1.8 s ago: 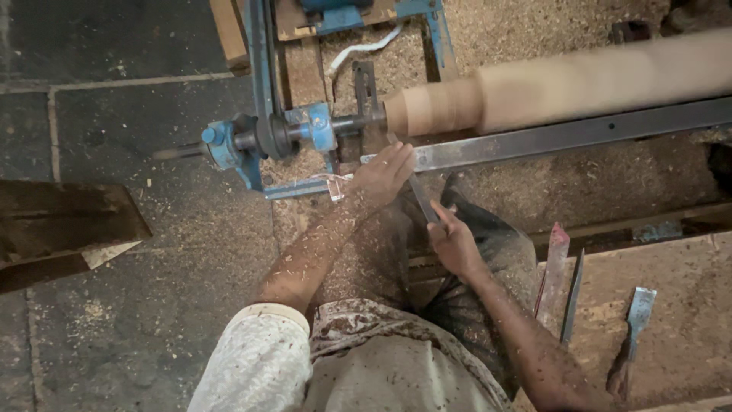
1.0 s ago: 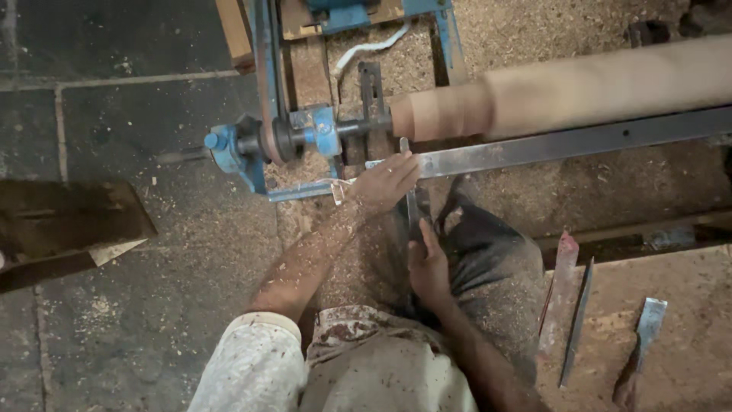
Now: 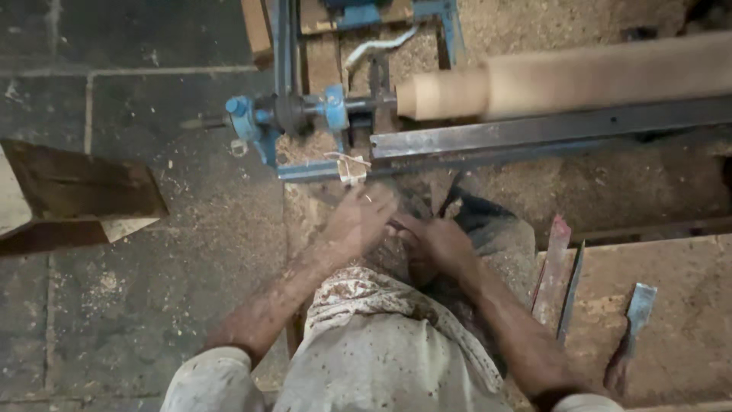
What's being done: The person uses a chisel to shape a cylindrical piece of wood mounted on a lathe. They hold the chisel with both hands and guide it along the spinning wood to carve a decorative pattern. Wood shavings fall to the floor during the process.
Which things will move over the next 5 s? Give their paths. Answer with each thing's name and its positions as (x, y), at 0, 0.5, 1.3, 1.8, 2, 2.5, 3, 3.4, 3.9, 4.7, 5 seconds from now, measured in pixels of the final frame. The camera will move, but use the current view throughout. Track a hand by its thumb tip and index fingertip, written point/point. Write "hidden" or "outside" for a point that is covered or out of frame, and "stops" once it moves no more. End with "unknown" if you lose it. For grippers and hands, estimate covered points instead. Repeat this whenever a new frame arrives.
dark flat steel chisel: (396, 223) (428, 212) (426, 202) (427, 200) (425, 203) (427, 202) (425, 203) (427, 201) (431, 202) (435, 200) (444, 198)
left hand: (389, 221)/(399, 198) (415, 212)/(420, 213) (411, 173)/(426, 149) (411, 171)/(426, 148) (409, 174)/(424, 150) (411, 172)/(425, 149) (410, 170)/(424, 146) (407, 167)/(425, 146) (416, 162)/(431, 141) stops
right hand: (406, 238)/(397, 213) (432, 235)/(427, 227) (426, 222)/(428, 198) (428, 225)/(431, 203) (425, 226)/(431, 207) (424, 223)/(431, 198) (424, 226)/(431, 202) (428, 222)/(431, 196) (430, 220)/(436, 196) (436, 221)/(437, 197) (446, 210)/(445, 192)

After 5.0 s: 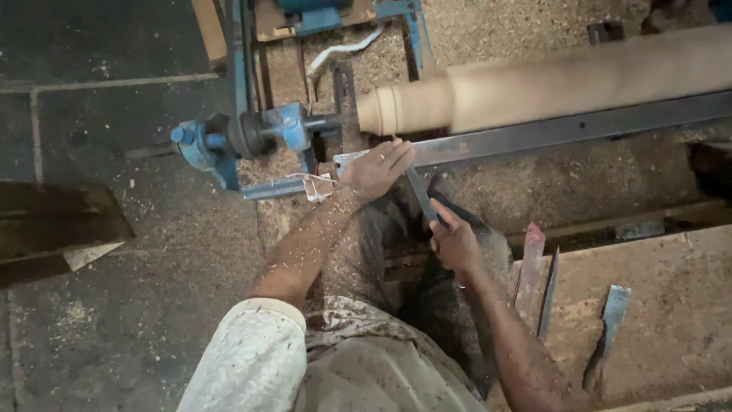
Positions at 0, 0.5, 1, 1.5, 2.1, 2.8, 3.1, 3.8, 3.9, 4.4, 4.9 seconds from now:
dark flat steel chisel: (428, 208) (418, 209) (413, 209) (413, 205) (435, 206) (409, 211) (425, 209) (429, 206) (423, 207) (416, 211) (441, 205)
right hand: (431, 222)/(428, 202) (419, 224)/(418, 203) (414, 223)/(416, 202) (416, 222)/(416, 200) (437, 218)/(434, 199) (406, 219)/(410, 199) (428, 225)/(430, 204) (433, 222)/(429, 205) (423, 220)/(422, 200) (413, 217)/(419, 195) (447, 216)/(442, 194)

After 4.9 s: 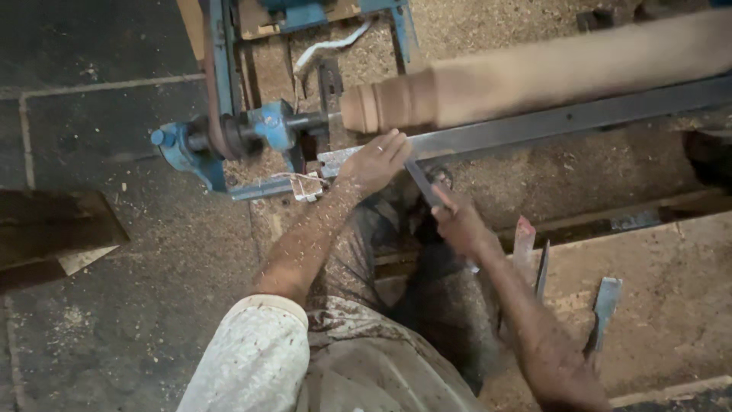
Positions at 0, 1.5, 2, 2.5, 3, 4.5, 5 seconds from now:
dark flat steel chisel: (433, 200) (420, 199) (451, 202) (409, 222) (441, 215) (447, 207) (453, 204)
left hand: (395, 163)/(406, 140) (391, 156)/(407, 137) (333, 168)/(330, 157) (410, 235)/(417, 212) (422, 181)/(442, 165) (422, 169)/(441, 150) (421, 169)/(442, 150)
right hand: (440, 211)/(435, 189) (423, 211)/(422, 190) (449, 224)/(450, 207) (435, 245)/(425, 216) (446, 246)/(449, 224) (448, 224)/(452, 202) (458, 223)/(461, 197)

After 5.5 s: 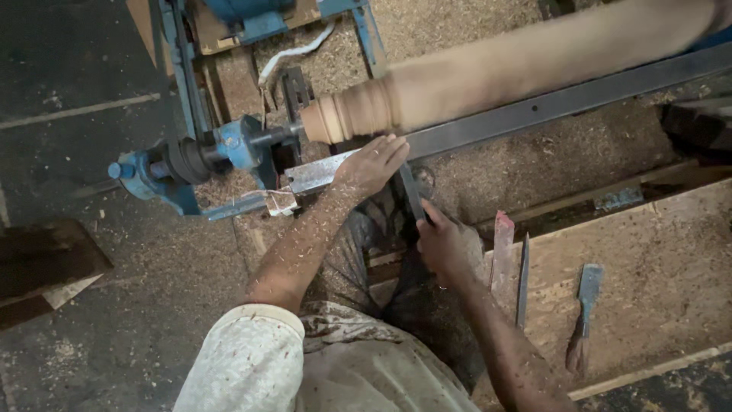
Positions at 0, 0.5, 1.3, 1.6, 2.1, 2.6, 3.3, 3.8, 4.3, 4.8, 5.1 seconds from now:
left hand: (391, 166)/(404, 144) (388, 164)/(401, 141) (387, 166)/(399, 142) (386, 166)/(400, 144) (387, 165)/(400, 145) (388, 165)/(399, 143) (389, 164)/(402, 143) (387, 164)/(400, 141) (389, 163)/(400, 141) (389, 159)/(401, 138) (394, 198)/(401, 161)
right hand: (419, 223)/(416, 204) (409, 221)/(408, 201) (408, 222)/(404, 199) (418, 216)/(419, 195) (423, 222)/(426, 205) (408, 218)/(402, 202) (427, 220)/(424, 205) (414, 219)/(411, 202) (414, 221)/(408, 203) (409, 219)/(410, 200) (421, 226)/(422, 209)

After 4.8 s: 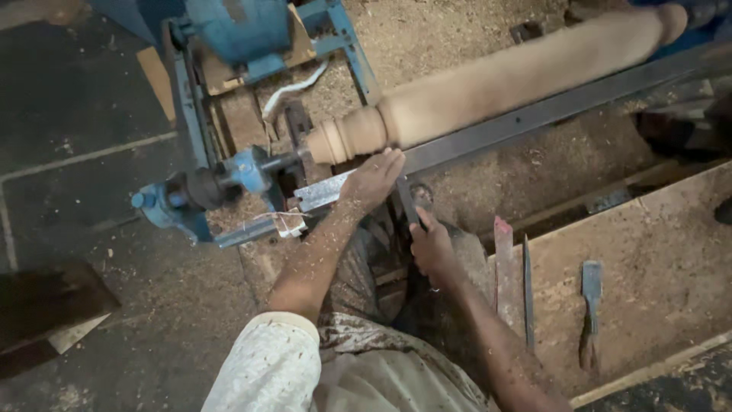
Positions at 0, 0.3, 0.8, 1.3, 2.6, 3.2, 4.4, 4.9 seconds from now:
dark flat steel chisel: (409, 209) (424, 218) (484, 275) (494, 329) stops
slim pointed steel chisel: (528, 293) (528, 293) (528, 293) (509, 296) (383, 214) (382, 207) (372, 207) (391, 216)
left hand: (388, 173)/(398, 152) (397, 206)/(400, 172) (334, 258)/(321, 231) (364, 265)/(358, 240) (369, 190)/(388, 172) (374, 186)/(391, 164) stops
right hand: (412, 226)/(411, 209) (423, 233)/(423, 217) (472, 304)/(477, 296) (506, 323)/(513, 323) (381, 236)/(384, 222) (380, 226)/(386, 207) (366, 221)/(377, 202) (388, 223)/(384, 212)

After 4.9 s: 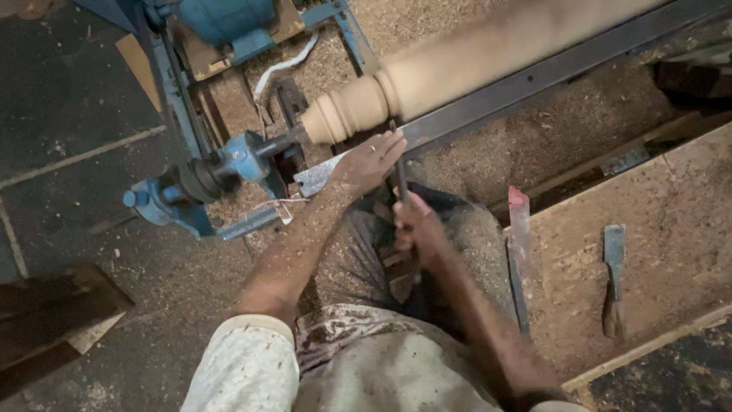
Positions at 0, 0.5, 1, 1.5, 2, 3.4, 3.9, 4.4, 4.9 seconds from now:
slim pointed steel chisel: (404, 195) (418, 183) (405, 189) (388, 184) (388, 185) (420, 182) (436, 167) (433, 171) (415, 180)
left hand: (391, 162)/(399, 138) (392, 165)/(401, 138) (383, 164)/(400, 135) (399, 162)/(400, 133) (396, 168)/(402, 139) (388, 169)/(405, 141) (364, 146)/(399, 136) (382, 170)/(405, 141) (398, 170)/(399, 142)
right hand: (402, 202)/(397, 190) (422, 197)/(420, 178) (403, 202)/(404, 181) (381, 197)/(386, 172) (377, 191)/(386, 168) (426, 193)/(419, 182) (444, 172)/(436, 163) (445, 175)/(438, 161) (423, 190)/(418, 171)

